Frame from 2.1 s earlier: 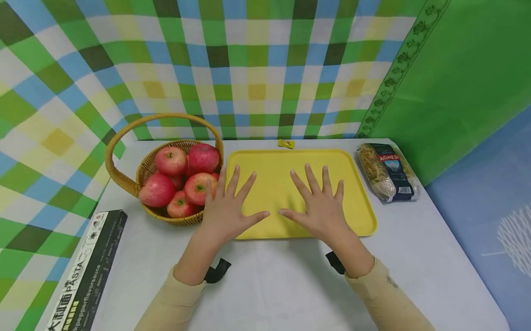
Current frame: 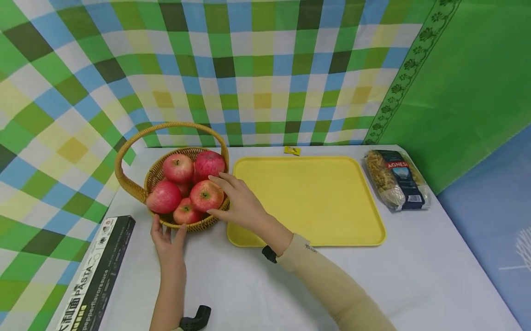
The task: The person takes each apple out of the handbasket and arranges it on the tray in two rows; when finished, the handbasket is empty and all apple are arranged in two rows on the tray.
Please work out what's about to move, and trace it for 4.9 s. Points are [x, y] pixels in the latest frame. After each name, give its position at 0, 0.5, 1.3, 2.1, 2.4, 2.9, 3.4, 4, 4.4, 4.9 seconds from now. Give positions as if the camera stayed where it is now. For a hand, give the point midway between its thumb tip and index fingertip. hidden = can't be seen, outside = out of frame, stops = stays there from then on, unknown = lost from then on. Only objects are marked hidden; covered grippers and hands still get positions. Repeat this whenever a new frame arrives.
red-yellow apple: [207, 196] [205, 196] [225, 178] [257, 169] stops
right hand: [213, 195] [205, 196] [227, 177] [261, 165] [262, 167] [261, 169] [261, 169] [263, 162] [247, 161] [221, 172]

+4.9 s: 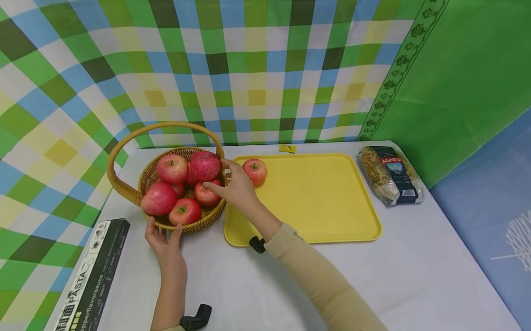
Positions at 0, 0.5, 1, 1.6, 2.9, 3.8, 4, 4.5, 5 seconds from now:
deep pink-red apple: [204, 166] [204, 166] [200, 167] [199, 167] [241, 168] [289, 169] [288, 170] [289, 172] [284, 171]
right hand: [216, 172] [209, 170] [203, 167] [203, 164] [247, 170] [295, 167] [294, 169] [295, 171] [290, 170]

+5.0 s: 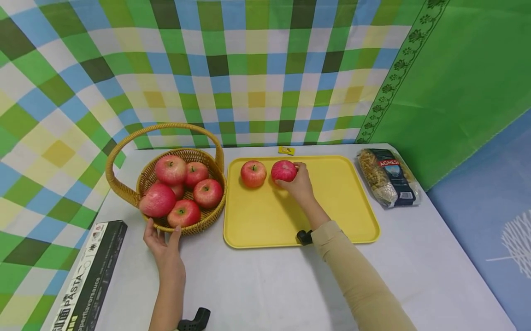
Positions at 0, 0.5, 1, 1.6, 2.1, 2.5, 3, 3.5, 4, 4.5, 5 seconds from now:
large pink-red apple: [158, 200] [158, 200] [158, 200] [158, 200] [157, 199] [155, 199] [154, 199] [159, 201] [176, 193] [226, 177] [301, 165]
right hand: [290, 172] [290, 164] [253, 164] [175, 197] [160, 198] [158, 199] [156, 199] [161, 200] [178, 192] [231, 176] [305, 164]

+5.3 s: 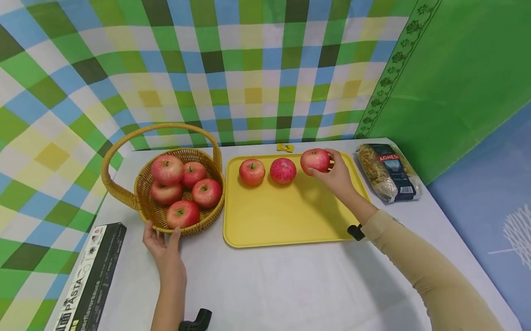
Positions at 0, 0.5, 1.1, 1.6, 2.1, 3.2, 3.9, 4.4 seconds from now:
right hand: [320, 159] [319, 164] [320, 168] [322, 172] [322, 166] [246, 174] [201, 189] [199, 190]

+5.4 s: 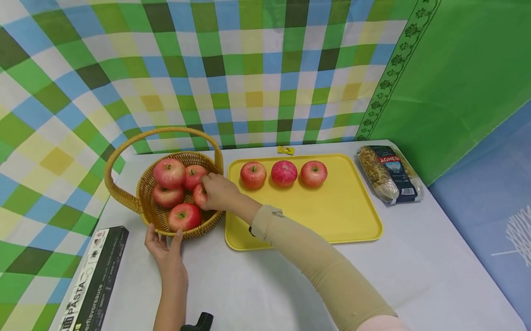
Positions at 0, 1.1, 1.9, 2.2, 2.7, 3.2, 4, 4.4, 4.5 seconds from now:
red apple: [202, 195] [268, 168] [345, 169] [339, 167] stops
right hand: [205, 195] [268, 168] [351, 165] [344, 163] [342, 165] [339, 157] [255, 177] [211, 197] [203, 201]

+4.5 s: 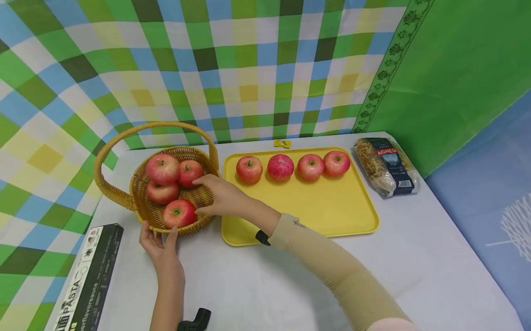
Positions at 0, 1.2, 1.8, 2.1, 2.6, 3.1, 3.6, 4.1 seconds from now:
red-yellow apple: [180, 214] [176, 212] [179, 208] [188, 199] [225, 192] [252, 204] stops
right hand: [198, 198] [179, 213] [183, 207] [191, 199] [229, 192] [255, 203] stops

